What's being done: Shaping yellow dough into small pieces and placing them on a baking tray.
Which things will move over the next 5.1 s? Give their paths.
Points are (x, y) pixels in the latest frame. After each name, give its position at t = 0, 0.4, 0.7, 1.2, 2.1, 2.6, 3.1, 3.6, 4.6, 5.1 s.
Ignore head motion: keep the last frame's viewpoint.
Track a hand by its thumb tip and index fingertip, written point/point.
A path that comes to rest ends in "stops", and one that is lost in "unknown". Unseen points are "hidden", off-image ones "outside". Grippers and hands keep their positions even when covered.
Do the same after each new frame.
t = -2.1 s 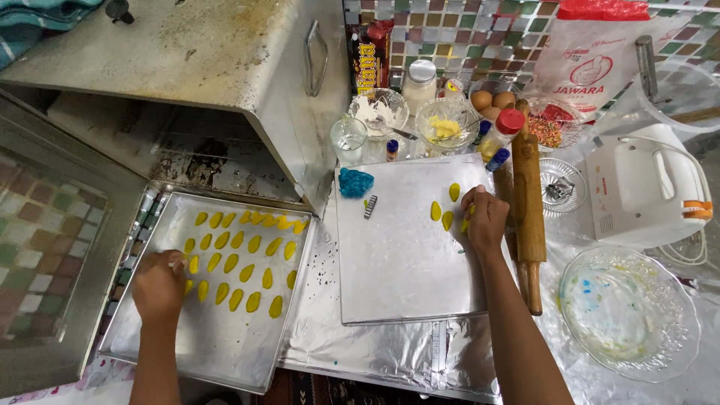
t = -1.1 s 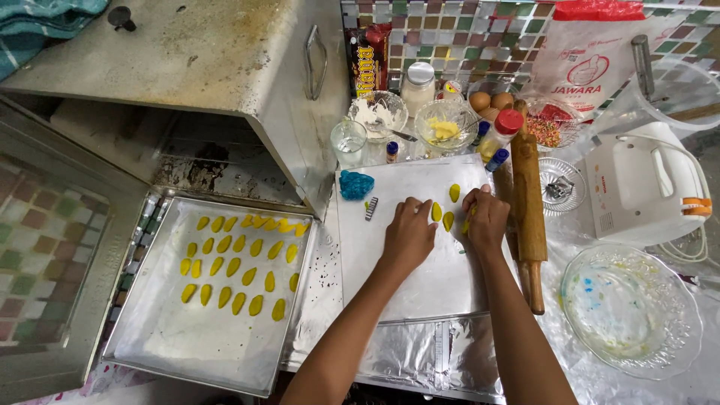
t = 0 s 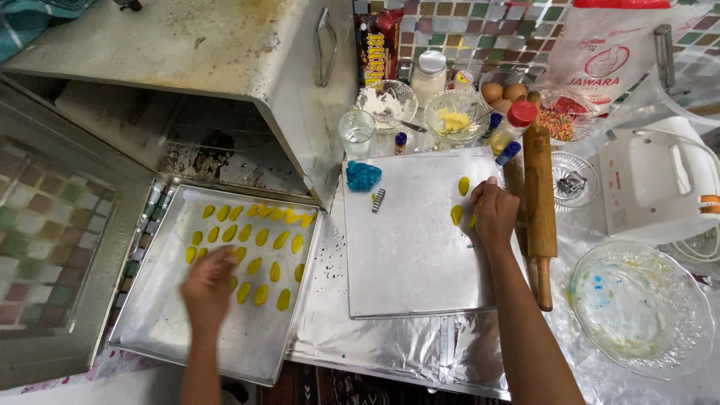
yellow teardrop dough piece: (285, 218) (185, 218) (195, 208) stops
yellow teardrop dough piece: (457, 214) (457, 214) (457, 214) (457, 214) (457, 215) (329, 248) (179, 234) stops
yellow teardrop dough piece: (464, 186) (464, 186) (464, 186) (464, 186) (464, 186) (464, 186) (464, 186) (464, 186) (466, 184) (427, 234)
left hand: (233, 264)/(230, 248) (187, 221)/(180, 213) (193, 206)/(188, 197) (224, 214)/(221, 196) (457, 221)/(456, 211) (334, 257)/(330, 240) (176, 235)/(174, 229) (183, 234)/(179, 225) (466, 195)/(462, 180) (431, 236)/(431, 231)

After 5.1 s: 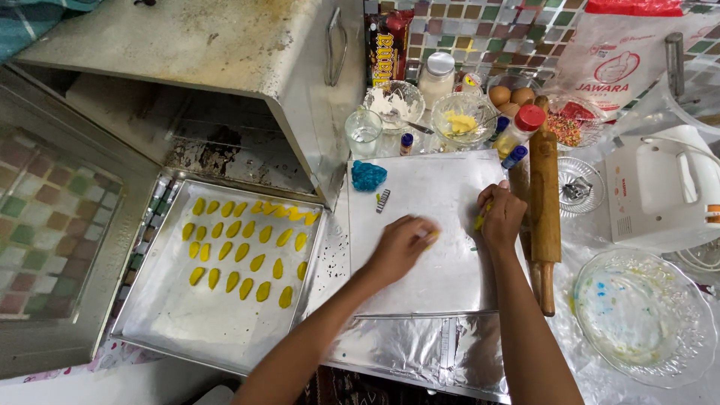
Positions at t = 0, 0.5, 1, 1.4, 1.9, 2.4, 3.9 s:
yellow teardrop dough piece: (432, 235) (286, 244) (176, 251) (180, 255) stops
lump of yellow dough: (483, 215) (479, 216) (479, 215) (484, 217) (497, 215) (493, 214) (461, 212)
left hand: (436, 238)/(435, 233) (179, 258)/(175, 243) (173, 252)/(169, 246) (294, 236)/(292, 213) (478, 232)/(487, 210) (481, 224)/(479, 208) (477, 214)/(468, 193)
right hand: (504, 181)/(476, 206) (498, 182)/(473, 209) (499, 182)/(472, 208) (506, 182)/(476, 208) (523, 186)/(489, 204) (530, 188)/(490, 197) (536, 200)/(462, 169)

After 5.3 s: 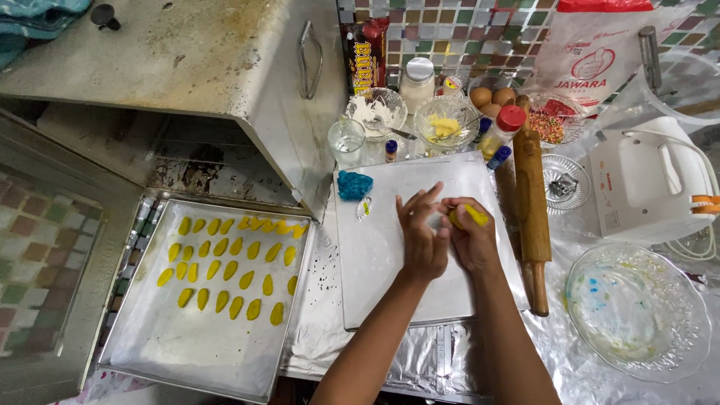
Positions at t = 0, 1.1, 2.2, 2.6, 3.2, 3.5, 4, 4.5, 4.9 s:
lump of yellow dough: (469, 216) (453, 221) (443, 214) (480, 217) (496, 226) (482, 211) (491, 232) (495, 206) (496, 230)
left hand: (445, 231)/(439, 207) (469, 233)/(468, 210) (439, 228)/(452, 189) (429, 221)/(431, 187) (428, 218)/(432, 192) stops
right hand: (460, 205)/(453, 200) (513, 206)/(451, 187) (457, 218)/(435, 185) (479, 206)/(475, 180) (512, 202)/(493, 238) (502, 201)/(491, 184) (521, 201)/(496, 235) (512, 198)/(505, 182) (548, 215)/(507, 228)

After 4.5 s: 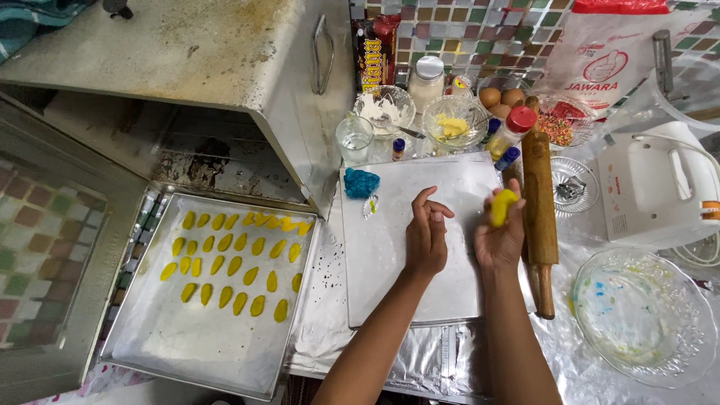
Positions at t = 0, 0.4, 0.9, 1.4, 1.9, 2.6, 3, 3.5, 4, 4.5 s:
lump of yellow dough: (502, 207) (503, 231) (471, 218) (491, 234) (472, 209) (500, 233) (477, 211) (486, 235) (492, 232) (477, 220)
right hand: (520, 200)/(513, 183) (557, 217)/(514, 230) (489, 200)/(476, 189) (537, 208)/(495, 237) (487, 202)/(485, 187) (521, 203)/(501, 239) (488, 202)/(476, 190) (524, 202)/(490, 231) (520, 201)/(496, 234) (479, 209)/(465, 196)

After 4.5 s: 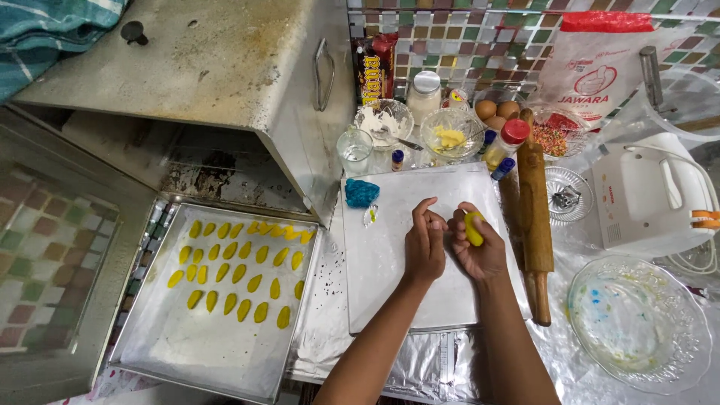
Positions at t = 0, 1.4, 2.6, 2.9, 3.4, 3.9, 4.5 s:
lump of yellow dough: (474, 228) (476, 240) (469, 222) (468, 218) (498, 241) (486, 221) (492, 243)
right hand: (475, 218)/(461, 206) (494, 212)/(476, 229) (508, 213)/(493, 253) (481, 209)/(474, 194) (525, 212)/(498, 249) (504, 209)/(481, 202) (518, 213)/(494, 248)

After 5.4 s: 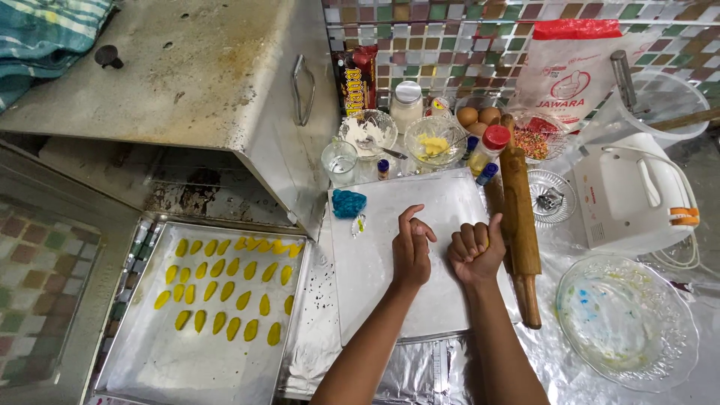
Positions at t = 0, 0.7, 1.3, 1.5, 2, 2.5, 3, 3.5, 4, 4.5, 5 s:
lump of yellow dough: (477, 247) (455, 237) (434, 227) (419, 232) (419, 245) (436, 234) (471, 248) (432, 226) (411, 231) (419, 248) (448, 244)
left hand: (415, 227)/(422, 208) (424, 227)/(428, 210) (454, 231)/(446, 208) (435, 223)/(429, 219) (439, 228)/(433, 248) (453, 247)/(440, 212) (439, 242)/(432, 218) (446, 228)/(438, 203) (420, 217)/(415, 215) (431, 229)/(435, 249) (441, 250)/(428, 206)
right hand: (502, 215)/(483, 251) (462, 220)/(458, 222) (482, 222)/(441, 209) (503, 216)/(433, 190) (502, 219)/(433, 195) (467, 220)/(432, 195) (487, 214)/(473, 254) (499, 216)/(438, 192) (511, 218)/(444, 191) (496, 216)/(434, 196) (444, 226)/(438, 234)

